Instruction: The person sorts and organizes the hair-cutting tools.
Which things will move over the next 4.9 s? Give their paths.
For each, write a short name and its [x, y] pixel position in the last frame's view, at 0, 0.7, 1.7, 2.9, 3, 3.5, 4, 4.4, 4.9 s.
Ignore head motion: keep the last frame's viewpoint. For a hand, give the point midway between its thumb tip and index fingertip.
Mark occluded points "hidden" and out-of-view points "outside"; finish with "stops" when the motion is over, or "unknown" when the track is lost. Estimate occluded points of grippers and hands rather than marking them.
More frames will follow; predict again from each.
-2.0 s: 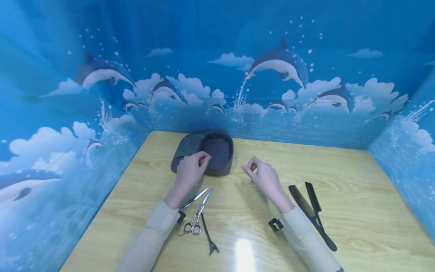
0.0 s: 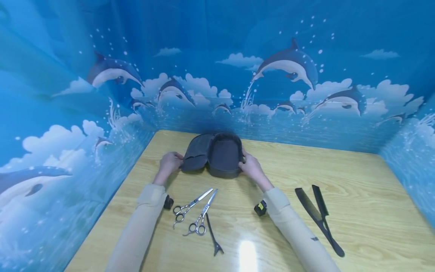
gray zippered tool case: [213, 155] [221, 155] [236, 159] [254, 162] [254, 163] [254, 165] [255, 169] [255, 172] [255, 175]
left hand: [181, 160] [190, 162] [202, 165] [219, 167] [219, 167] [219, 170] [219, 174] [219, 180] [219, 184]
right hand: [241, 154] [250, 156] [266, 161] [285, 166] [285, 166] [286, 169] [288, 173] [289, 176] [289, 180]

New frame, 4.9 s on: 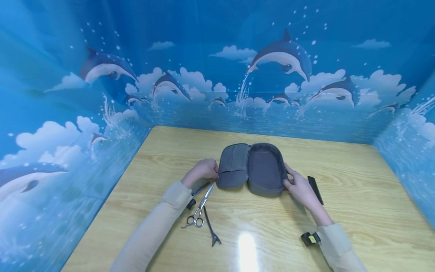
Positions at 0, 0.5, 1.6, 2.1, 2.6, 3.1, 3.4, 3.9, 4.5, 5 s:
gray zippered tool case: [251, 168] [251, 169] [253, 179] [253, 184] stops
silver hair scissors: [196, 193] [196, 193] [196, 193] [196, 193] [196, 193] [196, 193] [196, 193] [196, 193] [189, 197] [187, 189]
left hand: [216, 178] [215, 170] [214, 174] [215, 178] [215, 180] [214, 179] [215, 177] [194, 176] [190, 199] [188, 191]
right hand: [285, 172] [284, 169] [287, 175] [288, 181] stops

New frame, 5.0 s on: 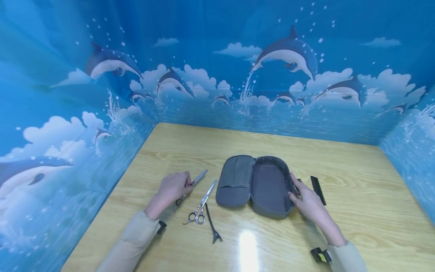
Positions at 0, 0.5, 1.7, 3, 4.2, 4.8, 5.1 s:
silver hair scissors: [190, 187] [191, 183] [243, 194] [212, 211] [218, 208] stops
left hand: [190, 188] [197, 180] [237, 199] [210, 218] [219, 216] stops
right hand: [290, 183] [291, 175] [259, 174] [244, 186] [242, 191] [227, 184] [228, 184]

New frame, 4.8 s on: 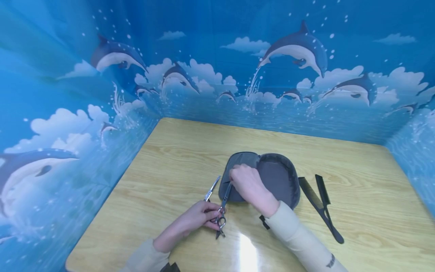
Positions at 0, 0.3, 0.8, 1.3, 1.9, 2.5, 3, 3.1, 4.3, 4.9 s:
silver hair scissors: [223, 207] [223, 207] [222, 200] [223, 196] [223, 196] [227, 190] [227, 190] [227, 190] [229, 186] [230, 186]
left hand: [221, 214] [222, 213] [219, 203] [224, 205] [222, 205] [224, 197] [224, 192] [224, 193] [226, 187] [216, 181]

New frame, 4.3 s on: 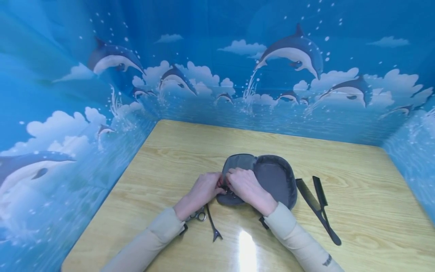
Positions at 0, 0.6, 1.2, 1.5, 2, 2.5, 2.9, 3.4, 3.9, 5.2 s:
silver hair scissors: [202, 208] [202, 208] [203, 201] [201, 194] [212, 185] [240, 189] [249, 181] [233, 180] [214, 193] [223, 207]
left hand: [223, 189] [213, 183] [205, 199] [203, 192] [216, 182] [244, 184] [242, 186] [225, 185] [206, 196] [220, 212]
right hand: [229, 184] [229, 187] [229, 189] [229, 189] [227, 173] [249, 165] [260, 157] [248, 167] [245, 183] [245, 186]

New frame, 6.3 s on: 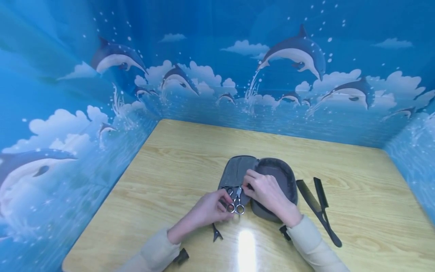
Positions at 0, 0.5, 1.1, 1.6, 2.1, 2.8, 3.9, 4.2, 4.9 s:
silver hair scissors: [237, 198] [239, 195] [240, 191] stops
black hair clip: [215, 228] [215, 228] [215, 228] [215, 228] [215, 228] [215, 228] [215, 228] [214, 225] [223, 217]
left hand: [232, 211] [234, 207] [236, 199] [238, 194] [237, 194] [236, 195] [215, 203] [211, 215] [215, 209]

